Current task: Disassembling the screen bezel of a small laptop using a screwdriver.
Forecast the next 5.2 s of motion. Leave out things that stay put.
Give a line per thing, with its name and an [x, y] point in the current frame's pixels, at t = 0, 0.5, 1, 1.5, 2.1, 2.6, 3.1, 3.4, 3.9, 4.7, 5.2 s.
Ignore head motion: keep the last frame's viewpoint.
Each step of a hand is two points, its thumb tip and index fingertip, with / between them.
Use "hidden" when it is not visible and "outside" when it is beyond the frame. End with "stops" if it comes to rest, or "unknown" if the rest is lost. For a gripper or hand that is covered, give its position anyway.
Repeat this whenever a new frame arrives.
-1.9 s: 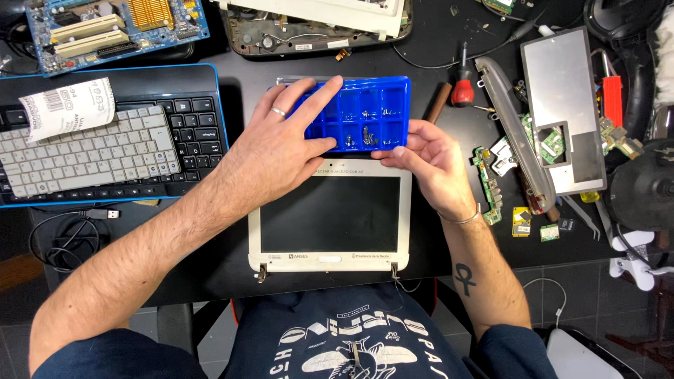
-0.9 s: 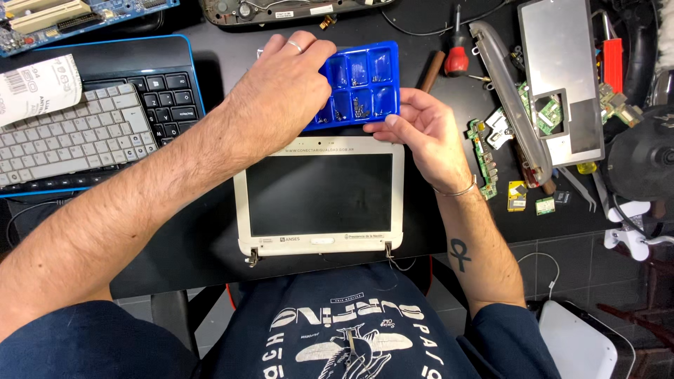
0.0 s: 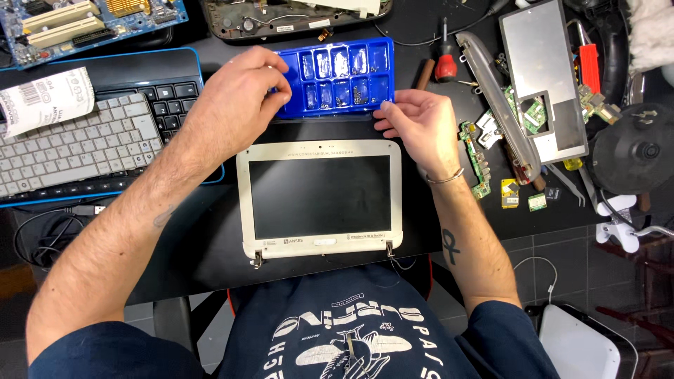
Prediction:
blue-handled screwdriver: hidden hidden [420, 129] [412, 128] [427, 130] [440, 115] [454, 98] [476, 92] [482, 111] [466, 168] [463, 169]
brown cylindrical tool: [423, 76] [423, 76] [423, 76] [423, 76] [423, 76] [423, 76] [434, 91] [454, 86] [455, 63] [458, 24] [459, 2]
left hand: [285, 93]/[285, 97] [305, 135]/[311, 124] [330, 169]/[333, 158] [365, 148]/[368, 144] [386, 132]/[387, 134] [392, 85]/[405, 94] [437, 111]/[428, 76] [452, 98]/[444, 74] [462, 69]/[440, 53] [428, 1]/outside outside
right hand: [383, 102]/[381, 100] [390, 105]/[394, 97] [440, 137]/[443, 127] [425, 140]/[422, 124] [440, 138]/[429, 124] [435, 124]/[442, 111] [449, 108]/[448, 102] [472, 106]/[460, 107] [480, 115]/[461, 122] [460, 170]/[448, 165] [455, 171]/[445, 166]

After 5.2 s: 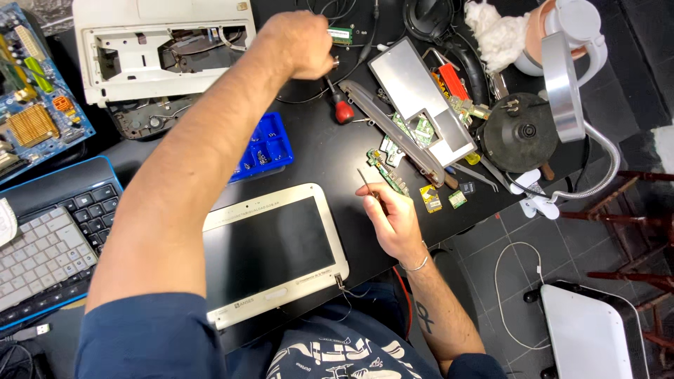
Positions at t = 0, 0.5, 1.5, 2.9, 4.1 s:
blue-handled screwdriver: [374, 194] [365, 200] [317, 248] [336, 196] [311, 184]
brown cylindrical tool: [334, 61] [317, 76] [306, 80] stops
left hand: [335, 59]/[311, 51] [309, 98]/[307, 88] [265, 239]/[267, 233] [297, 200]/[326, 190] [292, 212]/[302, 196]
right hand: [367, 198]/[359, 195] [367, 207]/[357, 190] [312, 249]/[316, 246] [340, 200]/[335, 193] [318, 183]/[332, 183]

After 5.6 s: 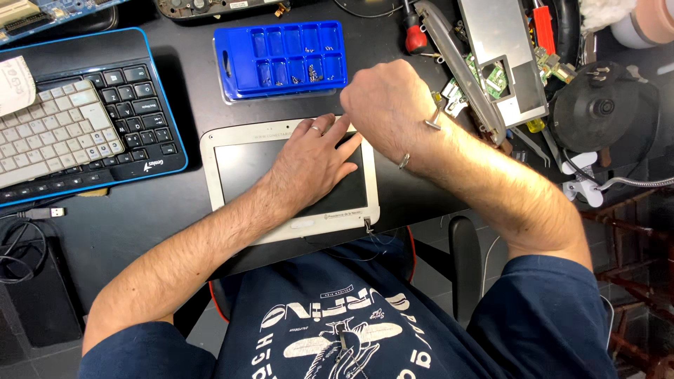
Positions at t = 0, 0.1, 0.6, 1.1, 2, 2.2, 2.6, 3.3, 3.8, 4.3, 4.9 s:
right hand: [395, 107]/[384, 127] [397, 107]/[386, 126] [400, 116]/[390, 134] [374, 105]/[377, 113] [371, 106]/[371, 116] [376, 116]/[380, 126] [378, 116]/[383, 130] [372, 108]/[377, 119] [375, 119]/[380, 132] [376, 111]/[383, 127] [376, 111]/[378, 128]

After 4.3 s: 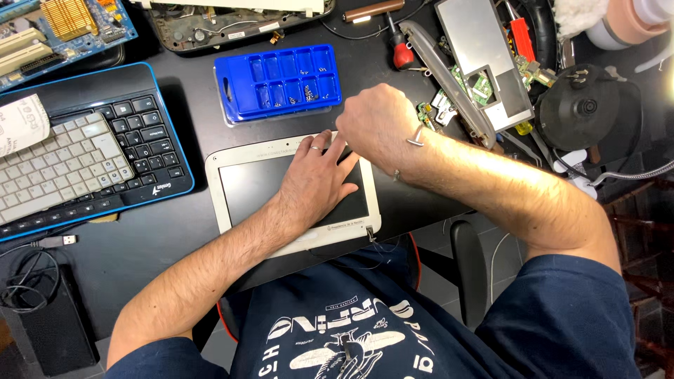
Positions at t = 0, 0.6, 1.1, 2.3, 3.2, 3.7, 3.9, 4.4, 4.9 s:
white laptop screen assembly: [294, 195] [294, 195] [294, 195] [294, 195] [294, 195] [294, 195] [296, 193] [301, 202] [311, 213]
left hand: [355, 186]/[357, 149] [357, 186]/[359, 146] [360, 189]/[360, 144] [318, 173]/[310, 147] [319, 172]/[309, 142] [281, 160]/[279, 134] [281, 159]/[280, 134] [289, 171]/[283, 148] [313, 185]/[311, 188]
right hand: [369, 126]/[376, 141] [369, 126]/[371, 142] [372, 133]/[373, 144] [375, 135]/[376, 144] [385, 124]/[380, 140] [389, 131]/[389, 116] [381, 131]/[382, 115] [337, 147]/[336, 133] [356, 178]/[361, 167]

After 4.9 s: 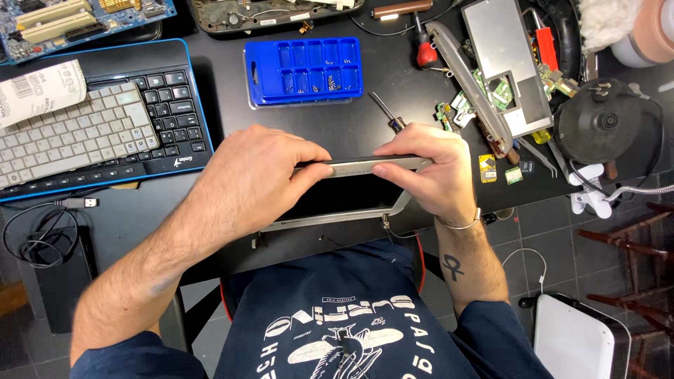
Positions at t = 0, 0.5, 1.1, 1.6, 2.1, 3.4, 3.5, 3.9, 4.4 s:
left hand: [329, 167]/[326, 170] [356, 166]/[330, 191] [315, 177]/[312, 175] [287, 179]/[290, 180] [311, 182]/[300, 194] [243, 185]/[251, 171] [240, 185]/[249, 163] [242, 196]/[249, 173] [246, 204]/[263, 186]
right hand: [371, 164]/[377, 154] [370, 170]/[379, 159] [374, 167]/[383, 158] [383, 165]/[395, 159] [379, 176]/[393, 162] [396, 155]/[412, 148] [404, 150]/[419, 145] [423, 162]/[435, 145] [426, 172]/[438, 151]

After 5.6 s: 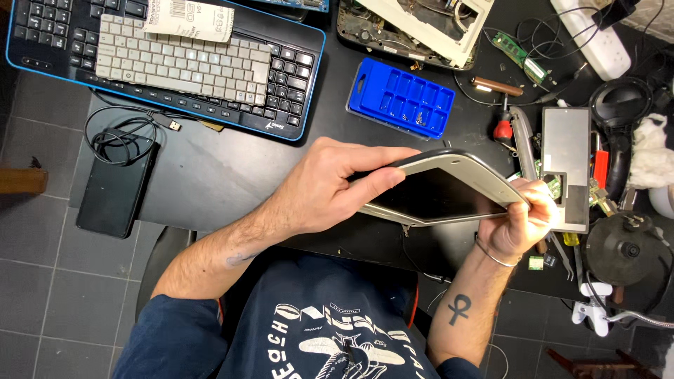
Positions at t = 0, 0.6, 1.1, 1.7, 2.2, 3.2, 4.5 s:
white laptop screen assembly: [437, 194] [438, 185] [440, 179] [437, 178] [446, 170] [418, 156] [388, 167]
left hand: [396, 174]/[417, 153] [377, 168]/[391, 148] [365, 169]/[377, 152] [373, 159]/[380, 146] [355, 162]/[369, 144] [342, 146]/[321, 166] [303, 135]/[322, 132]
right hand: [517, 203]/[520, 198] [525, 201]/[532, 193] [531, 200]/[540, 189] [525, 200]/[535, 190] [539, 195]/[548, 184] [506, 162]/[509, 154] [493, 232]/[487, 257]

